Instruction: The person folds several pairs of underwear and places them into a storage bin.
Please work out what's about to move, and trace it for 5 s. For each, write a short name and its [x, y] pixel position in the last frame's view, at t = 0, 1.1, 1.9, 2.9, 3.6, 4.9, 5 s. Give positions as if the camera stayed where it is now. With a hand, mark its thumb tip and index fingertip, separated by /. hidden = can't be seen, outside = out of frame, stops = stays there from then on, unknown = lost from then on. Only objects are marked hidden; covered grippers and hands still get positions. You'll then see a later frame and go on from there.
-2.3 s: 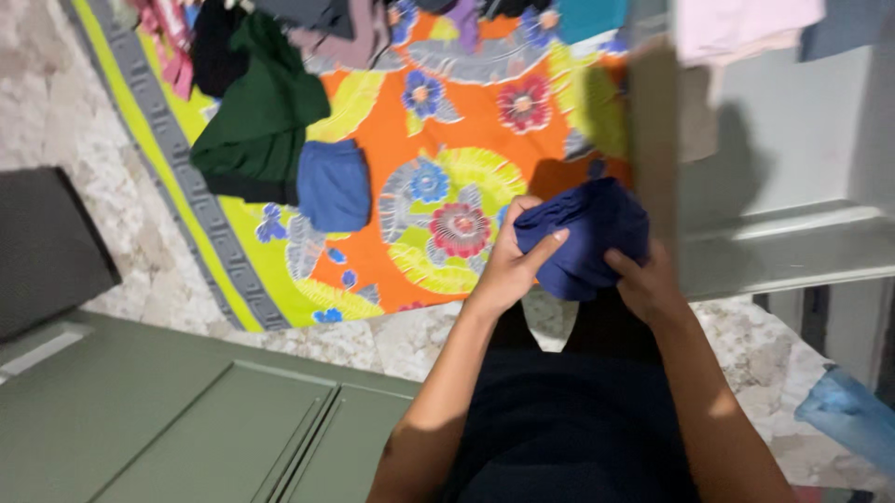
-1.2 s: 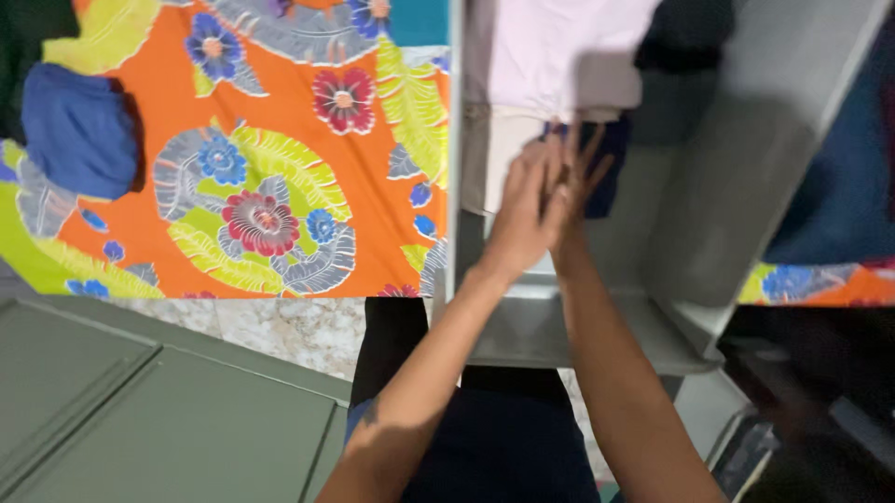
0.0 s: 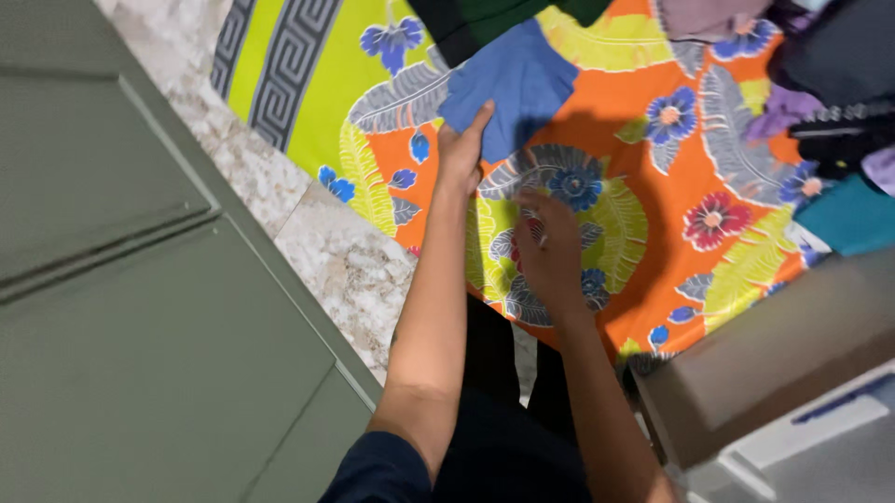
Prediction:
medium blue underwear: [509, 88] [681, 237] outside [886, 449] [880, 408] [872, 418] [876, 423]
left hand: [487, 104]/[481, 96] [624, 283]/[656, 257] outside outside outside outside outside
right hand: [522, 223]/[521, 201] [716, 260]/[682, 226] outside [872, 432]/outside [849, 395]/[894, 399] [826, 391]/[875, 393] [845, 400]/[880, 399]

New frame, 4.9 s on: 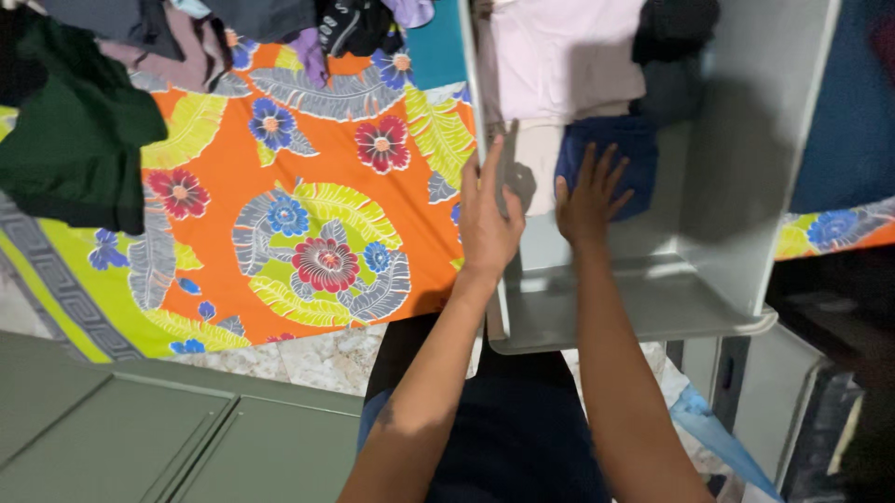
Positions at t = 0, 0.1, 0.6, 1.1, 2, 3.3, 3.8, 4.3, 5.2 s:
medium blue underwear: [611, 165] [608, 169] [592, 209] stops
dark gray underwear: [266, 17] [266, 17] [266, 17] outside [155, 333] outside outside outside [299, 216]
left hand: [504, 192]/[497, 137] [501, 193]/[491, 139] [360, 181]/[291, 156] [368, 186]/[299, 160] [288, 333]/[241, 288] outside outside outside [299, 282]/[284, 263]
right hand: [559, 180]/[594, 146] [565, 177]/[594, 148] [365, 138]/[360, 129] [330, 33]/[335, 29] [242, 350]/[231, 281] [344, 239]/[371, 239] [465, 204]/[461, 200] [352, 349]/[338, 342] [427, 195]/[438, 177]

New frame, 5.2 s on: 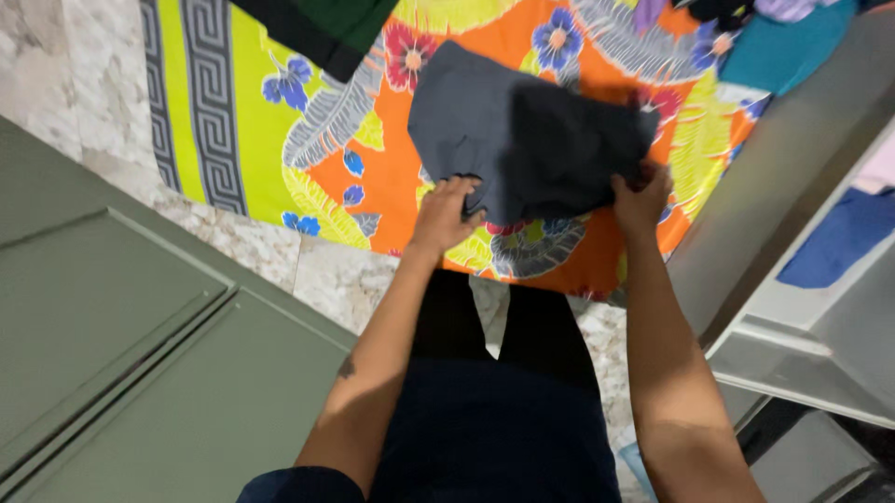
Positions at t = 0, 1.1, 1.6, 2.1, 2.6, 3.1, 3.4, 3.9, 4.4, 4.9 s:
dark gray underwear: [529, 140] [533, 149] [535, 149] [536, 136] [543, 145] [581, 151] [587, 160] [535, 139] [546, 151] [782, 294]
left hand: [479, 211]/[476, 183] [483, 245]/[489, 233] [491, 224]/[495, 216] [488, 108]/[475, 79] [461, 108]/[457, 106] [590, 174]/[593, 132] [551, 137]/[571, 108] [502, 108]/[494, 92] [546, 139]/[531, 111] [799, 262]/[812, 222]
right hand: [617, 179]/[641, 166] [512, 249]/[516, 229] [522, 245]/[526, 229] [572, 132]/[585, 115] [491, 163]/[512, 120] [627, 178]/[657, 157] [639, 169]/[657, 160] [531, 154]/[553, 123] [552, 197]/[579, 168] [774, 304]/[792, 282]

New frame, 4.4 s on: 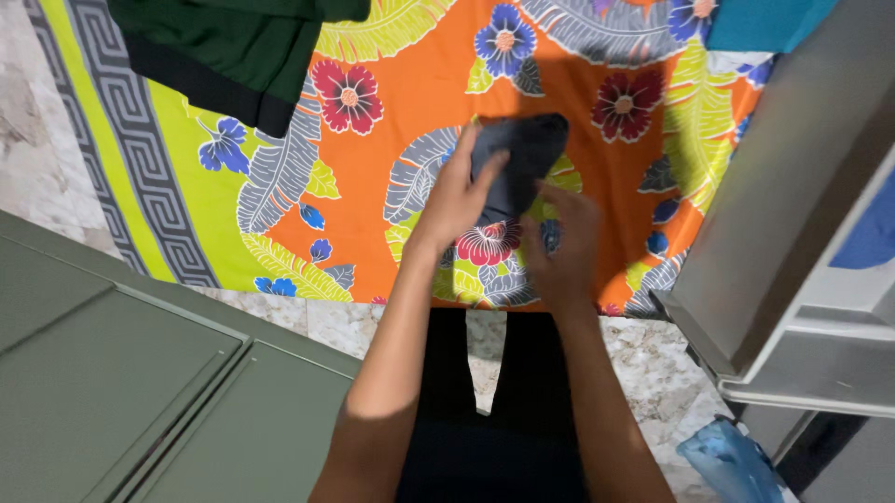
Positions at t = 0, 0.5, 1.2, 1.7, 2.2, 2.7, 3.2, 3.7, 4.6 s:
dark gray underwear: [513, 165] [834, 298] [844, 156] [856, 165] outside hidden hidden hidden hidden
pale lavender underwear: hidden hidden hidden outside outside outside [682, 9] [587, 12] hidden
left hand: [506, 156]/[485, 125] [849, 268]/[859, 214] [873, 145]/[872, 78] [771, 150]/[757, 90] [612, 73]/[604, 16] [580, 74]/[571, 33] [693, 7]/outside [598, 81]/outside [557, 66]/[539, 17]
right hand: [527, 220]/[549, 184] [827, 306]/[849, 271] [868, 162]/outside [821, 162]/[835, 127] outside outside [766, 123]/[762, 101] [667, 114]/[674, 90] unknown

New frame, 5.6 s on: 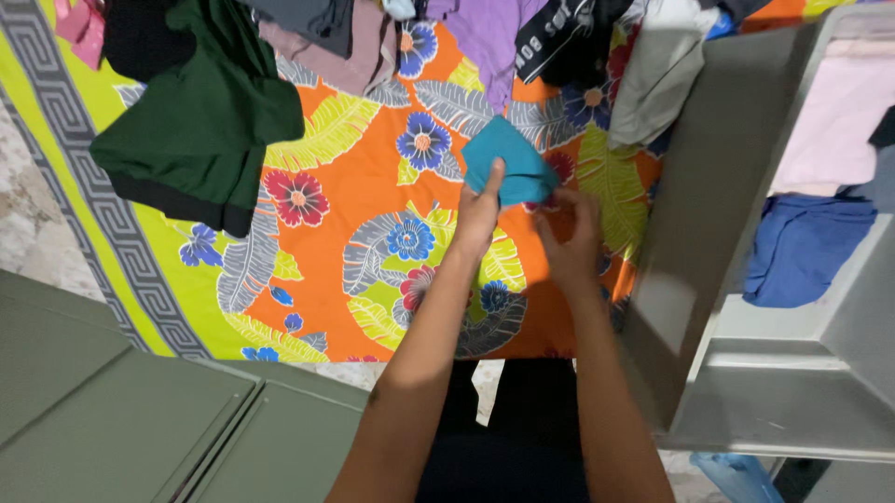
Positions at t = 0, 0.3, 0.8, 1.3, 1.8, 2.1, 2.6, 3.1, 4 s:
teal underwear: [508, 163] [494, 176] [502, 182] [493, 194] [471, 200] [506, 187] [516, 188] [878, 279] outside
left hand: [502, 163]/[508, 160] [469, 180]/[483, 186] [448, 200]/[447, 191] [442, 213]/[419, 193] [446, 222]/[394, 184] [500, 215]/[448, 166] [497, 193]/[479, 174] [840, 287]/[811, 239] outside/[890, 22]
right hand: [532, 220]/[549, 192] [531, 204]/[533, 194] [576, 185]/[576, 183] [529, 199]/[551, 184] [497, 199]/[505, 164] [544, 175]/[557, 140] [529, 183]/[536, 174] [849, 307]/[858, 258] outside

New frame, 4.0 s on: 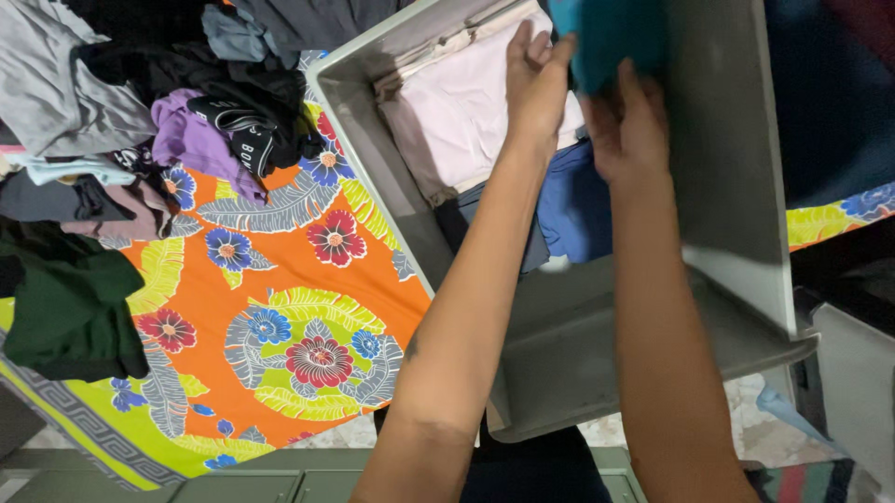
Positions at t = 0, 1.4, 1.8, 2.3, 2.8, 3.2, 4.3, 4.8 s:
white underwear: hidden [288, 216] [276, 329] [239, 406] outside outside outside outside
left hand: [571, 41]/[534, 15] [277, 300]/[272, 280] [232, 314]/[243, 281] [224, 387]/[222, 353] outside outside outside outside
right hand: [626, 69]/[628, 63] [314, 254]/[308, 231] [345, 351]/[339, 337] [264, 410]/[249, 371] outside outside outside outside

